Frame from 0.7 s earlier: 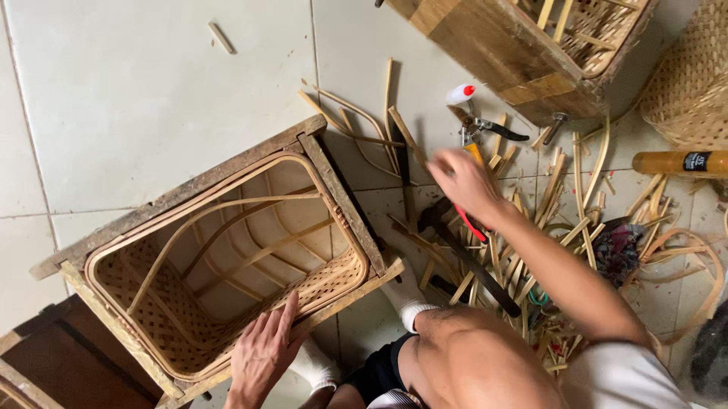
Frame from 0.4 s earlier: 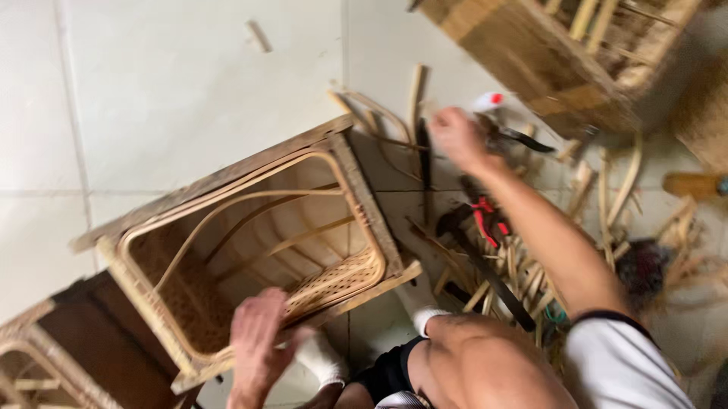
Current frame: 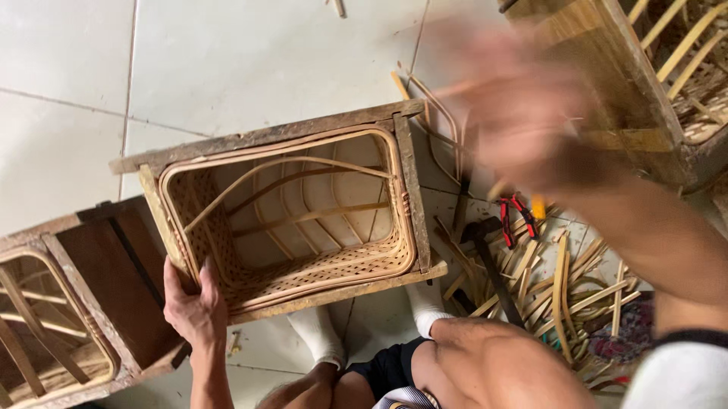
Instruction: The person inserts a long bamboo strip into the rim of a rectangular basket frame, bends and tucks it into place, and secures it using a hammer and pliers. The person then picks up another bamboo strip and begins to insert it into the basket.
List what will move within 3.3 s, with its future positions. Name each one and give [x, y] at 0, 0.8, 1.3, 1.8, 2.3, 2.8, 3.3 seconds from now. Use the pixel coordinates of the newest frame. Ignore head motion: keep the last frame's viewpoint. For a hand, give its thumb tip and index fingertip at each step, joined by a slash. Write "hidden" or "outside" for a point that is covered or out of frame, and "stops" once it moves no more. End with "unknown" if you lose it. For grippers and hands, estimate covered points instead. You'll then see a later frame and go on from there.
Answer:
long bamboo strip: [414, 198] [293, 211] [311, 203] [298, 230] [302, 218] stops
curved bamboo strip: [470, 108] [470, 108] [470, 108] [470, 108] [466, 120] [437, 186] [400, 201]
left hand: [205, 263]/[165, 255] [205, 257]/[166, 250] [200, 250]/[177, 233] [195, 264]/[184, 246] [205, 280]/[144, 275] [333, 301]/[342, 267] [346, 306]/[353, 278]
right hand: [459, 109]/[453, 70] [201, 236]/[171, 227] [214, 239]/[199, 238] [221, 250]/[220, 241] [457, 79]/[473, 83] [427, 132]/[421, 104] [386, 162]/[385, 138]

